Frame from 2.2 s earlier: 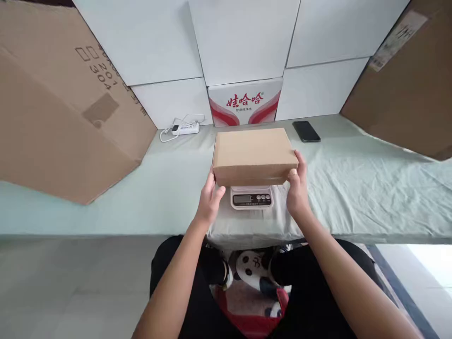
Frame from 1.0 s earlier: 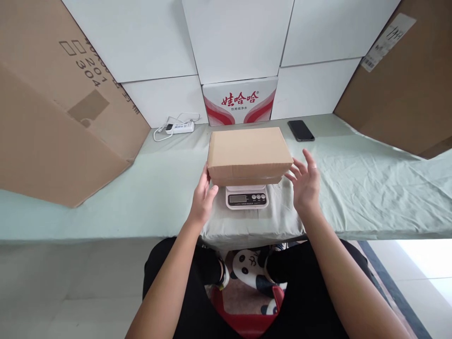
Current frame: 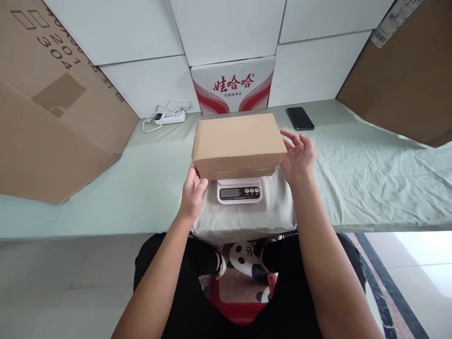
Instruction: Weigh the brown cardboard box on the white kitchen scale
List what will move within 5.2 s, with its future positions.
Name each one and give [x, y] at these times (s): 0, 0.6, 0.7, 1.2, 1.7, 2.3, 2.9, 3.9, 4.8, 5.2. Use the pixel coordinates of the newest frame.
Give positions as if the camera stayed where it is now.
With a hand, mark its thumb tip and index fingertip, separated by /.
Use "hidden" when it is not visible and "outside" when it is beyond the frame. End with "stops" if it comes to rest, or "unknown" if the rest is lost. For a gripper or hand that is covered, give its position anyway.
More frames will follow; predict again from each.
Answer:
brown cardboard box: [238, 146] [244, 146] [243, 145] [241, 115] [231, 122] [233, 126] [235, 125] [236, 124] [241, 143] [245, 146]
left hand: [208, 177]/[205, 154] [213, 175]/[210, 152] [212, 172]/[210, 150] [210, 138]/[206, 125] [207, 134]/[205, 128] [209, 137]/[209, 130] [205, 136]/[203, 128] [213, 137]/[213, 128] [196, 165]/[201, 151] [198, 164]/[208, 151]
right hand: [301, 132]/[279, 131] [287, 154]/[277, 139] [283, 153]/[278, 136] [277, 120]/[278, 100] [261, 120]/[259, 113] [261, 118]/[259, 117] [265, 116]/[265, 109] [260, 127]/[265, 111] [276, 158]/[281, 133] [278, 157]/[282, 140]

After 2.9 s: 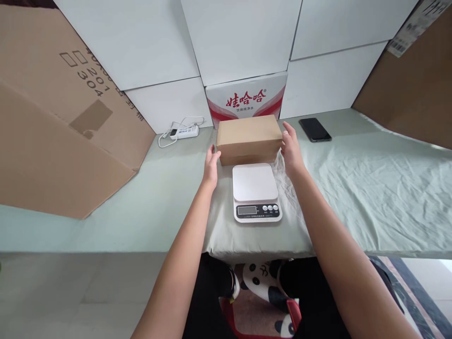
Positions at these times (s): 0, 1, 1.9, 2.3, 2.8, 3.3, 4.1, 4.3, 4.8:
brown cardboard box: [249, 139] [251, 139] [259, 160] [263, 163] stops
left hand: [220, 151]/[217, 143] [228, 152]/[227, 143] [214, 183]/[217, 167] [216, 183]/[224, 167] [216, 183]/[222, 167] [215, 183]/[221, 166] [208, 181]/[211, 163] [208, 180]/[208, 162] [205, 182]/[204, 160]
right hand: [281, 131]/[279, 123] [276, 142]/[280, 125] [299, 177]/[302, 150] [301, 175]/[302, 156] [301, 175]/[302, 157] [301, 176]/[301, 157] [305, 175]/[303, 154] [304, 175]/[302, 155] [308, 174]/[306, 153]

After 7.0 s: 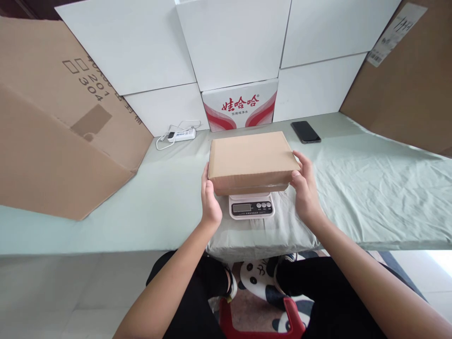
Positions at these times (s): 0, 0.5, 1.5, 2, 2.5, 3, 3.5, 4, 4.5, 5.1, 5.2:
brown cardboard box: [253, 163] [252, 163] [252, 164] [253, 164] [253, 163] [250, 148] [246, 133] [246, 141] stops
left hand: [207, 178]/[211, 161] [208, 178]/[214, 161] [209, 177]/[214, 161] [211, 177]/[216, 163] [214, 176]/[219, 162] [214, 160]/[212, 145] [218, 146]/[216, 134] [221, 153]/[218, 141] [216, 154]/[210, 141] [221, 163]/[222, 143] [221, 164]/[221, 140]
right hand: [292, 168]/[291, 152] [290, 168]/[290, 152] [290, 168]/[290, 152] [288, 169]/[289, 152] [287, 169]/[289, 152] [279, 159]/[287, 137] [269, 143]/[277, 121] [267, 147]/[273, 130] [272, 140]/[279, 128] [267, 145]/[267, 132] [267, 143]/[267, 128]

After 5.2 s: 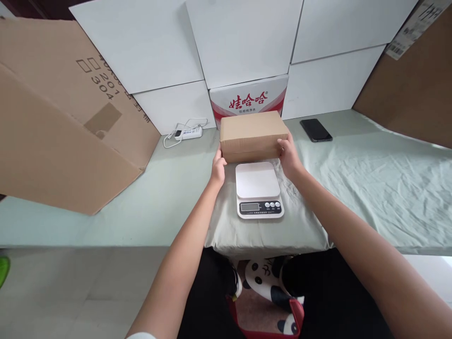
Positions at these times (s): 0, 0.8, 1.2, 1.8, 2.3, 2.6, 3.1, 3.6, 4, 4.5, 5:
brown cardboard box: [254, 137] [269, 156] [264, 158] [260, 161] stops
left hand: [228, 162]/[228, 139] [227, 182]/[228, 169] [226, 196]/[222, 182] [225, 194]/[221, 181] [223, 194]/[220, 178] [223, 194]/[221, 178] [223, 194]/[220, 178] [214, 189]/[202, 173] [210, 184]/[205, 170] [213, 188]/[209, 171] [218, 190]/[212, 171]
right hand: [276, 141]/[276, 126] [296, 179]/[310, 149] [296, 182]/[309, 151] [285, 185]/[302, 155] [286, 185]/[302, 156] [286, 185]/[302, 155] [285, 184]/[301, 155] [297, 182]/[312, 153] [299, 182]/[315, 152] stops

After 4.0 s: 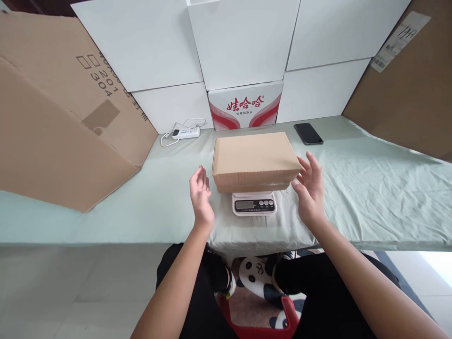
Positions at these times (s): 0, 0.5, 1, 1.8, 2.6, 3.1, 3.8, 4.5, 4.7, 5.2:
brown cardboard box: [255, 162] [255, 162] [255, 162] [255, 162] [255, 162] [256, 162] [254, 160] [253, 136] [252, 142] [248, 141]
left hand: [207, 181]/[202, 168] [210, 185]/[206, 170] [214, 188]/[209, 169] [203, 179]/[208, 165] [203, 179]/[208, 165] [202, 180]/[209, 166] [207, 175]/[214, 159] [219, 137]/[227, 133] [218, 143]/[224, 139] [219, 145]/[223, 141]
right hand: [290, 180]/[305, 154] [292, 178]/[306, 153] [292, 178]/[304, 153] [291, 177]/[301, 153] [293, 176]/[302, 152] [294, 175]/[302, 153] [284, 174]/[292, 150] [277, 145]/[282, 129] [273, 146]/[278, 130] [272, 147]/[273, 133]

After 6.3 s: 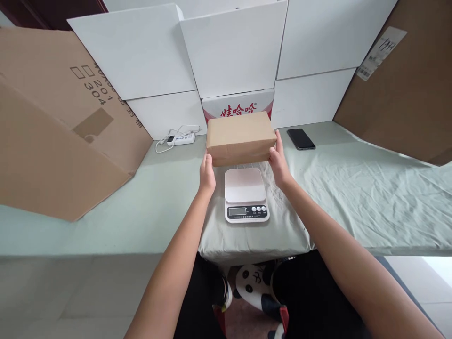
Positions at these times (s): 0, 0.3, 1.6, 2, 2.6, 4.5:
brown cardboard box: [241, 139] [243, 147] [248, 166] [249, 166] [248, 166] [249, 161]
left hand: [207, 152]/[212, 146] [205, 164]/[211, 155] [206, 186]/[212, 172] [207, 186]/[213, 172] [167, 185]/[180, 172] [205, 183]/[211, 167]
right hand: [269, 147]/[273, 129] [278, 160]/[283, 138] [283, 186]/[288, 162] [283, 187]/[288, 163] [321, 169]/[321, 154] unknown

